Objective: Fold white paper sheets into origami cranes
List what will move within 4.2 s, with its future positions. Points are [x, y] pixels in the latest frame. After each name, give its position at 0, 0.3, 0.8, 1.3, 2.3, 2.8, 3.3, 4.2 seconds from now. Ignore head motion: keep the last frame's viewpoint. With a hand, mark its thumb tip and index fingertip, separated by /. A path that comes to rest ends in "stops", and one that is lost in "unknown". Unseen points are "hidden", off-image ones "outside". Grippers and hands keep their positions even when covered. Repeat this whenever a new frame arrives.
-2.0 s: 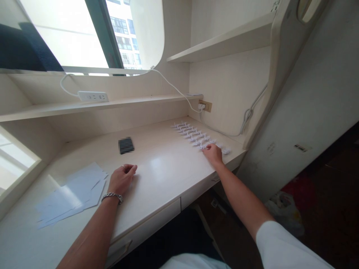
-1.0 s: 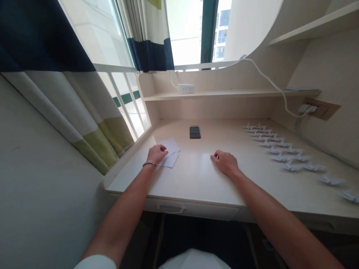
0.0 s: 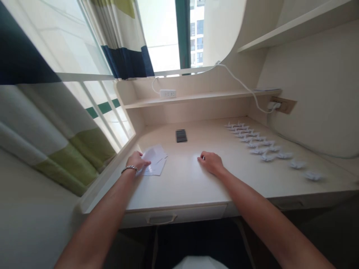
white paper sheet: [150, 158] [166, 156] [195, 157] [192, 152] [192, 146] [192, 147] [192, 149] [193, 151]
left hand: [150, 162]/[143, 156] [160, 150]/[157, 150] [187, 153]/[184, 153] [186, 164]/[192, 164] [190, 156]/[190, 162] [188, 157]/[185, 157] [188, 158]/[185, 159] [188, 157]/[184, 160]

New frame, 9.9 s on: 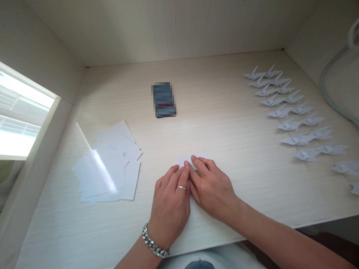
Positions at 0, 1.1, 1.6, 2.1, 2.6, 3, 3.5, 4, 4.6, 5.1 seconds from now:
white paper sheet: [188, 160] [194, 165] [195, 163] [195, 166] [197, 164] [204, 165] [191, 162] [183, 167] [184, 163] [198, 161]
left hand: [186, 186]/[191, 167] [179, 193]/[178, 173] [191, 193]/[194, 174] [183, 197]/[185, 177] [192, 178]/[191, 177] [198, 179]/[196, 182] [182, 160]/[184, 157] [178, 155]/[177, 161] [179, 156]/[176, 162] [164, 164]/[164, 167]
right hand: [190, 179]/[186, 163] [185, 202]/[188, 173] [208, 191]/[209, 169] [190, 200]/[193, 174] [205, 193]/[207, 171] [215, 180]/[210, 171] [197, 157]/[192, 161] [183, 156]/[181, 159] [193, 153]/[191, 152] [198, 152]/[200, 153]

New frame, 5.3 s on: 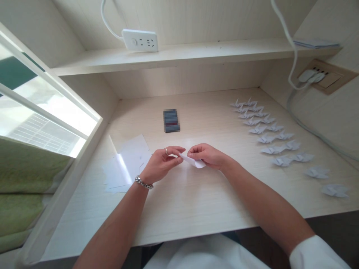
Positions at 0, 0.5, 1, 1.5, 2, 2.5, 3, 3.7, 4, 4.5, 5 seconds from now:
white paper sheet: [194, 161] [191, 158] [189, 155] [185, 152] [185, 156] [189, 159] [176, 162] [172, 171] [175, 175] [174, 178] [176, 177]
left hand: [181, 159]/[181, 159] [188, 149]/[186, 150] [187, 155]/[184, 158] [181, 159]/[178, 152] [177, 164]/[177, 156] [181, 164]/[180, 157] [181, 154]/[178, 153] [178, 161]/[175, 156] [181, 163]/[181, 160] [177, 165]/[178, 167] [178, 170]/[178, 171]
right hand: [188, 157]/[190, 159] [194, 152]/[196, 155] [194, 152]/[198, 154] [192, 152]/[196, 155] [196, 158]/[197, 157] [198, 153]/[197, 156] [184, 154]/[184, 154] [180, 162]/[181, 157] [185, 165]/[184, 160] [187, 166]/[185, 161] [189, 167]/[187, 161]

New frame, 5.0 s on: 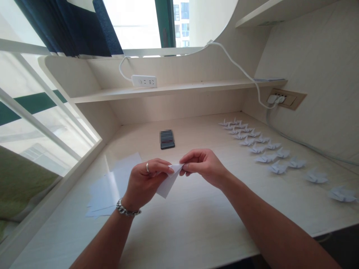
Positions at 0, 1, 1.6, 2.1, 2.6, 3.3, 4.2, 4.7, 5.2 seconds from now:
left hand: [171, 172]/[172, 175] [172, 172]/[171, 172] [175, 174]/[174, 172] [175, 173]/[176, 171] [176, 176]/[177, 174] [171, 169]/[174, 167] [178, 176]/[177, 174] [178, 172]/[176, 172] [177, 172]/[175, 174]
right hand: [181, 168]/[180, 164] [181, 172]/[176, 166] [177, 174]/[175, 172] [175, 174]/[176, 172] [175, 175]/[180, 173] [176, 175]/[180, 172] [176, 175]/[178, 175] [175, 173]/[177, 169] [175, 174]/[176, 170]

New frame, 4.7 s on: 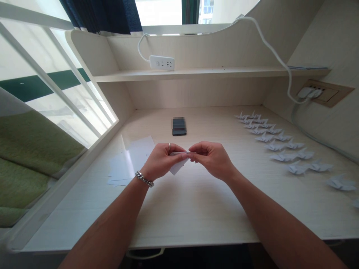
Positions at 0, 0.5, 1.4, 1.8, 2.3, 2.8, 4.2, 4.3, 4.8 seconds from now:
left hand: [190, 156]/[187, 156] [188, 156]/[186, 157] [186, 158]/[183, 161] [186, 159]/[183, 162] [187, 160]/[184, 164] [186, 160]/[183, 164] [189, 159]/[186, 159] [189, 158]/[186, 158] [189, 157]/[186, 156]
right hand: [187, 156]/[188, 153] [187, 157]/[188, 154] [193, 150]/[192, 149] [191, 156]/[189, 154] [189, 158]/[188, 158] [190, 156]/[188, 157] [184, 161]/[187, 159] stops

